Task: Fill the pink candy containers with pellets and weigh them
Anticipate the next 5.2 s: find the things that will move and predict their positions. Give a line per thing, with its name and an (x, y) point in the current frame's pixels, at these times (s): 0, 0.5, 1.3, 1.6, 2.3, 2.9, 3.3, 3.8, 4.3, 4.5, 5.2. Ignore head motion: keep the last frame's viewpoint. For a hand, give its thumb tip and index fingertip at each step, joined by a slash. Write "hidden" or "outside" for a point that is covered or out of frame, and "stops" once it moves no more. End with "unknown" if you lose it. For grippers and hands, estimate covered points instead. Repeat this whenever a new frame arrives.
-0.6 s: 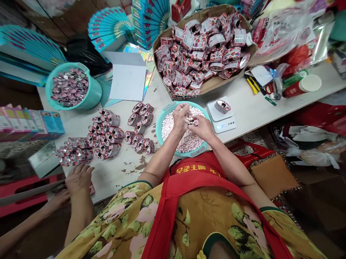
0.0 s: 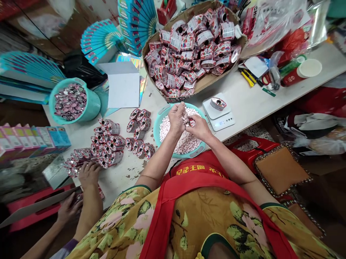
pink candy container: (218, 104) (218, 104) (218, 104) (218, 104) (219, 105) (151, 110) (150, 113) stops
pink candy container: (190, 122) (191, 123) (234, 130) (241, 130) (241, 127) (221, 97) (219, 98) (216, 100) stops
pink candy container: hidden hidden hidden hidden hidden hidden hidden (191, 82) (214, 103) (201, 121) (188, 126)
left hand: (181, 97)/(182, 109) (167, 98)/(171, 107) (222, 101)/(219, 103) (221, 105)/(221, 102) (218, 105)/(218, 106) (149, 111)/(148, 112) (166, 112)/(166, 112) (188, 121)/(186, 122) (176, 117)/(178, 119) (172, 112)/(175, 118) (177, 105)/(178, 114)
right hand: (187, 127)/(185, 120) (188, 128)/(187, 119) (228, 134)/(231, 128) (234, 132)/(237, 127) (236, 129)/(240, 125) (217, 99)/(224, 92) (189, 79)/(192, 70) (187, 74)/(190, 76) (212, 103)/(213, 96) (196, 123)/(197, 115) (183, 129)/(184, 125)

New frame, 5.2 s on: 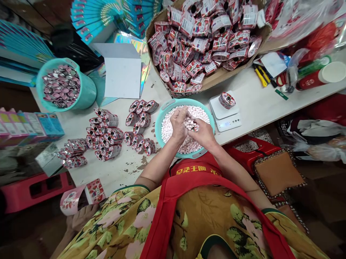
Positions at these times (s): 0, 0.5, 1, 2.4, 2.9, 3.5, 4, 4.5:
pink candy container: (227, 100) (227, 100) (227, 100) (228, 100) (144, 114) hidden hidden hidden
pink candy container: (193, 126) (194, 124) (195, 123) (243, 128) (226, 106) stops
left hand: (185, 105)/(185, 114) (186, 98)/(186, 110) (191, 98)/(189, 109) (227, 102)/(229, 102) (151, 114)/(149, 116) (159, 109)/(157, 115) (223, 104)/(226, 106) (226, 106)/(231, 106)
right hand: (189, 131)/(189, 125) (190, 127)/(190, 121) (189, 127)/(189, 120) (240, 129)/(244, 123) (225, 107)/(232, 99) (252, 127)/(255, 125) (251, 128)/(252, 127) (250, 130)/(251, 129)

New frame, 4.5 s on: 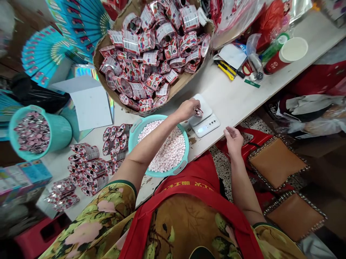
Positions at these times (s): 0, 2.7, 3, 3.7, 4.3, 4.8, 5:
pink candy container: (197, 112) (125, 138) stops
pink candy container: hidden (183, 40) (179, 87) (173, 139) (163, 145) (163, 143) (163, 141)
left hand: (193, 112)/(199, 110) (140, 136)/(143, 136) (163, 130)/(162, 126) (142, 131)/(149, 136) (134, 135)/(143, 138) (132, 128)/(141, 137) (137, 128)/(143, 135)
right hand: (225, 131)/(227, 128) (178, 48)/(190, 49) (174, 97)/(184, 76) (163, 145)/(167, 134) (155, 153)/(155, 146) (157, 151)/(156, 142) (156, 149)/(157, 140)

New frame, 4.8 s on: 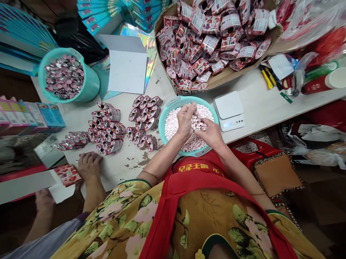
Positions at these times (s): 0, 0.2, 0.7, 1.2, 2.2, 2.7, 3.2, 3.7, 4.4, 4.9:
pink candy container: (200, 125) (200, 124) (202, 124) (203, 124) (229, 101) stops
pink candy container: hidden hidden hidden hidden hidden (202, 66) (227, 116) (194, 124) (194, 120) (195, 121)
left hand: (195, 100)/(193, 111) (199, 101)/(195, 110) (205, 101)/(199, 108) (207, 99)/(202, 108) (201, 116)/(195, 114) (192, 110)/(192, 113) unknown
right hand: (196, 130)/(195, 122) (196, 128)/(197, 121) (197, 129)/(197, 121) (199, 128)/(198, 120) (227, 82)/(231, 71) (200, 74)/(204, 63) (219, 118)/(224, 107) (191, 128)/(192, 123) (194, 125)/(195, 119) (192, 125)/(194, 120)

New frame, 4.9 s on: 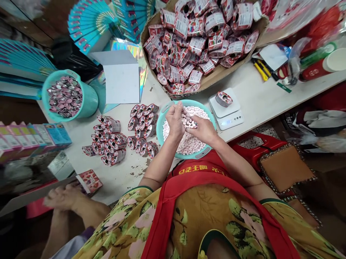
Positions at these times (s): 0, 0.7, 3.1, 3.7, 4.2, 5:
pink candy container: (190, 124) (195, 122) (226, 100) stops
pink candy container: hidden hidden (214, 61) (201, 125) (193, 126) (195, 123)
left hand: (179, 99)/(181, 111) (188, 97)/(189, 111) (192, 118)/(190, 120) (179, 107)/(182, 115) (185, 104)/(183, 113) (187, 97)/(186, 110)
right hand: (187, 128)/(189, 123) (191, 127)/(191, 122) (209, 74)/(214, 60) (195, 129)/(196, 121) (189, 130)/(189, 123) (191, 127)/(191, 120)

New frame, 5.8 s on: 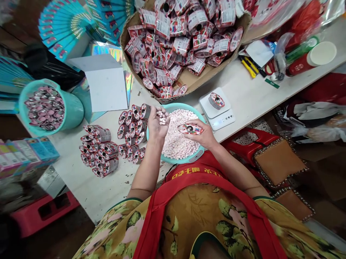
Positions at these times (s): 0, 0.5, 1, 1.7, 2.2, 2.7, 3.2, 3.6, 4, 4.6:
pink candy container: (216, 101) (216, 101) (221, 103) (221, 101) (221, 101) (192, 100) (140, 150) (140, 154) hidden hidden
pink candy container: (190, 129) (227, 131) (238, 129) (252, 135) (248, 128) (222, 95) stops
left hand: (158, 102)/(163, 112) (215, 103)/(211, 105) (221, 102)/(220, 99) (197, 101)/(194, 104) (213, 103)/(213, 107) (187, 108)/(188, 107) (143, 148)/(143, 149) (148, 144)/(147, 146) (172, 132)/(174, 131) (212, 105)/(215, 104)
right hand: (183, 136)/(184, 125) (219, 135)/(223, 126) (233, 130)/(237, 123) (246, 135)/(253, 129) (244, 128)/(249, 122) (219, 98)/(226, 91) (224, 105)/(231, 94) (226, 106)/(234, 95) (240, 102)/(244, 95) (238, 100)/(239, 96)

